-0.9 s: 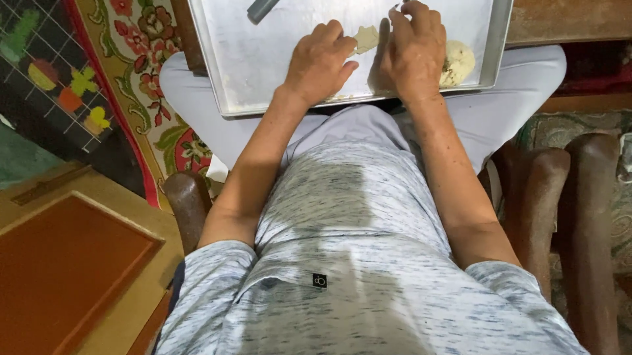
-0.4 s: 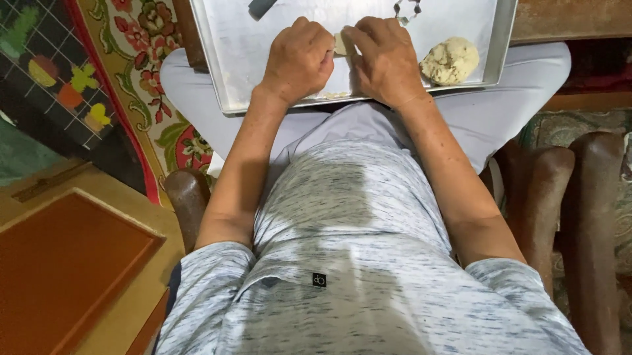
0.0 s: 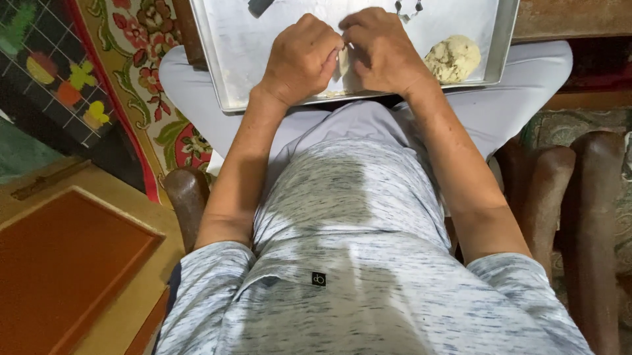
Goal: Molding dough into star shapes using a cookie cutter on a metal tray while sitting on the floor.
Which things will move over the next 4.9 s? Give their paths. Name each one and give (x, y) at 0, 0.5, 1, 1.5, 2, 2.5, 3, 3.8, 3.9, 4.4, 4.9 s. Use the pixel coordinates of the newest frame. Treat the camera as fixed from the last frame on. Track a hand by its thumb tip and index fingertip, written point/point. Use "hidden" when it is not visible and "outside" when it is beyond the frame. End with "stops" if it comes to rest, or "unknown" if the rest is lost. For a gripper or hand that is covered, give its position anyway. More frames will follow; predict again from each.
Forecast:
flat star-shaped dough piece: (343, 59) (351, 66) (355, 65) (361, 54) (358, 62) (351, 55) (367, 48) (375, 38) (375, 34) outside outside
small dough scrap: hidden hidden hidden hidden hidden (340, 75) (348, 51) (317, 62) (319, 65) (316, 67) (303, 59)
left hand: (331, 48)/(335, 50) (346, 63)/(349, 54) (344, 56)/(346, 44) (348, 59)/(352, 49) (348, 65)/(349, 64) (338, 52)/(342, 52) (344, 60)/(346, 50) (335, 55)/(330, 60) (335, 59)/(329, 63) (329, 58)/(331, 55) (315, 42)/(318, 35)
right hand: (360, 62)/(345, 45) (361, 68)/(356, 57) (363, 66)/(364, 56) (369, 56)/(371, 44) (363, 61)/(364, 52) (360, 55)/(361, 49) (374, 49)/(377, 40) (389, 35)/(383, 29) (392, 31)/(385, 26) outside outside

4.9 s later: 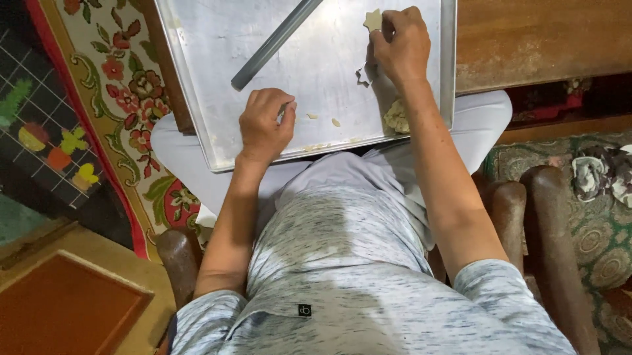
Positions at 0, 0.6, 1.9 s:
flat star-shaped dough piece: (373, 21) (336, 39) hidden
small dough scrap: (281, 115) (304, 90) (294, 116)
left hand: (289, 105)/(291, 100) (314, 85)/(316, 79) outside
right hand: (378, 33)/(383, 18) (359, 49)/(356, 45) (408, 41)/(415, 37)

